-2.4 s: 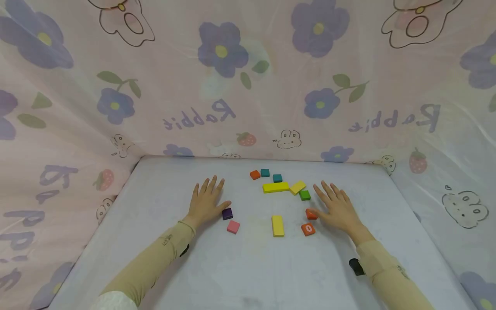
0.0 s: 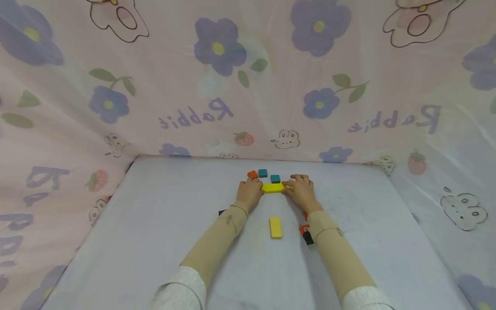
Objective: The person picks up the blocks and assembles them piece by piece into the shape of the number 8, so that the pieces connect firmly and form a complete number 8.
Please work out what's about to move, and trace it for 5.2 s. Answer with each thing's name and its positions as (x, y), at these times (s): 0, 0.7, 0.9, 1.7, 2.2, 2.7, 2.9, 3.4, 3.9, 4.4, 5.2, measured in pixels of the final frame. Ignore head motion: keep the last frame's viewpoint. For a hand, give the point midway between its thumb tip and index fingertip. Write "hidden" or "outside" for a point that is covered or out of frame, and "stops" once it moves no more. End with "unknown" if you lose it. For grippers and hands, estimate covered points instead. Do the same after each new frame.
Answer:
long yellow block: (274, 188) (271, 193) (271, 195) (269, 202) stops
green square block: (304, 194) (304, 194) (304, 194) (304, 194) (304, 194) (304, 194) (304, 194) (304, 194) (304, 194) (301, 197) (290, 197)
left hand: (266, 190) (263, 194) (263, 196) (261, 203) stops
right hand: (285, 187) (284, 193) (284, 195) (282, 203) (284, 200) (300, 189) (299, 191) (299, 190) (306, 196) (307, 197) (296, 198)

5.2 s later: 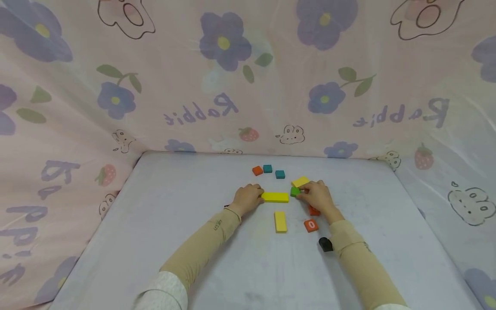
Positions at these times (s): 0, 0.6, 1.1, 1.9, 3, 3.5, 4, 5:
orange block with letter A: (314, 211) (314, 211) (314, 211) (314, 211) (314, 211) (315, 210) (309, 209) (294, 206)
right hand: (301, 194) (298, 194) (297, 192) (297, 191) (321, 208) (322, 210) (317, 209) (301, 206)

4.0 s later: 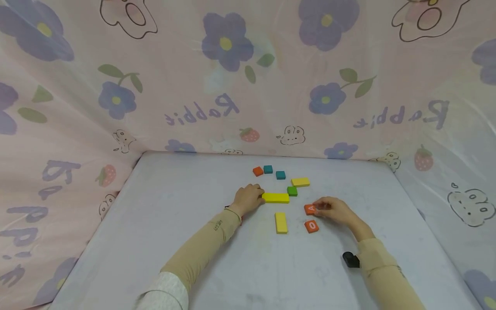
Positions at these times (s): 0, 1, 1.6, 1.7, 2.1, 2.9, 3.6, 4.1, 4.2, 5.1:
orange block with letter A: (310, 209) (295, 206) stops
purple square block: hidden hidden hidden hidden hidden (231, 213) (230, 209) (230, 209) (231, 207) (243, 196)
left hand: (267, 198) (267, 198) (267, 199) (267, 199) (267, 197) (245, 200) (229, 212) (228, 212) (229, 211) (241, 198)
right hand: (317, 210) (301, 207) stops

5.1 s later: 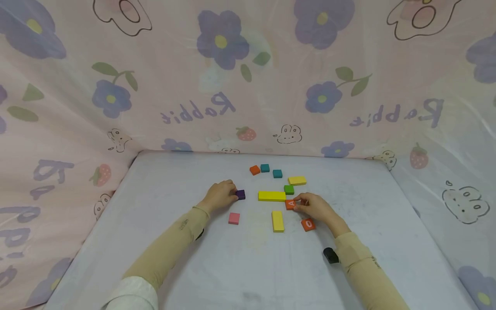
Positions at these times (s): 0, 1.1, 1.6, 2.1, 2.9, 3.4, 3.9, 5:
purple square block: (240, 195) (253, 186) stops
left hand: (238, 197) (252, 188) (252, 188) (254, 188) (251, 189) (236, 202) (235, 219) (239, 217)

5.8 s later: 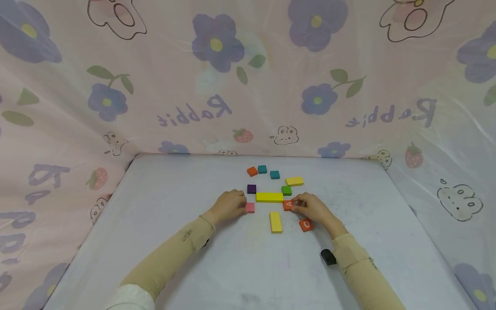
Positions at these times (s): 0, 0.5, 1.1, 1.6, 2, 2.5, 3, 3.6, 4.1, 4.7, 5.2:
orange block with letter O: (306, 225) (306, 225) (306, 225) (306, 225) (306, 225) (306, 225) (306, 225) (306, 225) (306, 225) (302, 221) (292, 218)
right hand: (294, 207) (294, 207) (294, 207) (294, 206) (294, 207) (294, 207) (295, 206) (307, 217) (312, 225) (308, 222) (298, 219)

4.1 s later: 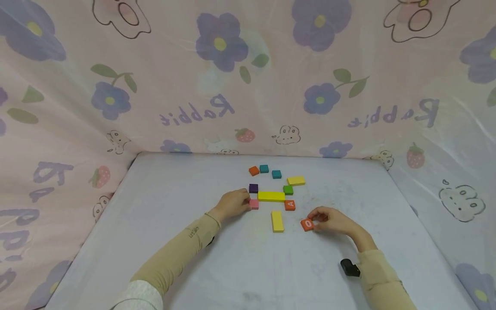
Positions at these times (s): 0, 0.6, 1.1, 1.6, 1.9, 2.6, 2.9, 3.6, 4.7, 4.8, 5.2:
orange block with letter O: (308, 225) (304, 221) (294, 218) (291, 215) stops
left hand: (252, 207) (252, 206) (253, 206) (253, 206) (253, 206) (253, 206) (253, 206) (252, 206) (251, 174) stops
right hand: (314, 225) (309, 221) (300, 219) (298, 219) stops

